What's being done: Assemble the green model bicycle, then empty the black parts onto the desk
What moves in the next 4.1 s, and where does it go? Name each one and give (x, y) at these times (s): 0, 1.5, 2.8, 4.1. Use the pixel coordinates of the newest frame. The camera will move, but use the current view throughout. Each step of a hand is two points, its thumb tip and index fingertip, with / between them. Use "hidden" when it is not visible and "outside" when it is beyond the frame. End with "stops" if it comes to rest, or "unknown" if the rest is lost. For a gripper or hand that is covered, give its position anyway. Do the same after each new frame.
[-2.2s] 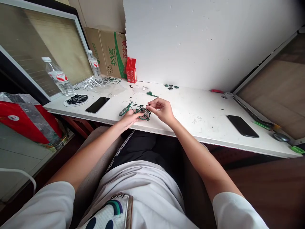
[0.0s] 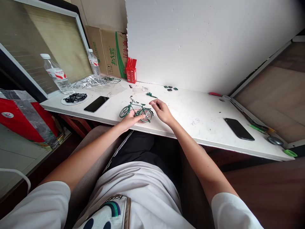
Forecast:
green model bicycle: (137, 112) (143, 102) (140, 105) (137, 105)
left hand: (146, 115)/(145, 112) (141, 115)/(141, 108) (135, 108)/(131, 102) (133, 102)/(132, 105)

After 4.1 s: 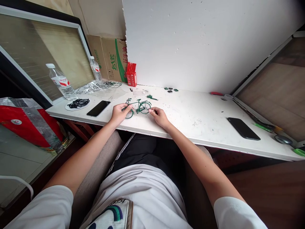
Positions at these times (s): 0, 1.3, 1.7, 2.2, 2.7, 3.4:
green model bicycle: (138, 108) (137, 106) (123, 94) (138, 89) (175, 88) (188, 90)
left hand: (134, 105)/(133, 108) (132, 104)/(131, 107) (120, 94)/(120, 95) (134, 88)/(134, 87) (169, 87)/(168, 87) (184, 92)/(182, 92)
right hand: (149, 110)/(149, 112) (151, 107)/(150, 108) (151, 107)/(150, 109) (149, 110)/(148, 113) (155, 122)/(159, 129) (168, 111)/(167, 120)

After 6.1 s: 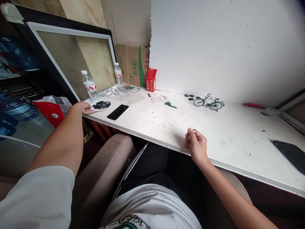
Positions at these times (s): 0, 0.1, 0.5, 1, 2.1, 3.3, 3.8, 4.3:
small white plate: (101, 106) (100, 106) (101, 105) (126, 103) hidden (160, 107) (145, 101) (133, 95)
pile of black parts: (102, 105) (101, 105) (102, 104) (126, 102) (179, 120) (183, 121) stops
left hand: (93, 104)/(95, 105) (92, 104)/(93, 104) (92, 108)/(93, 107) (117, 102)/(117, 100) unknown
right hand: (189, 129)/(188, 138) (189, 129)/(188, 138) (189, 129)/(188, 138) (190, 129)/(188, 139) (188, 120)/(190, 121) (195, 122)/(194, 123) stops

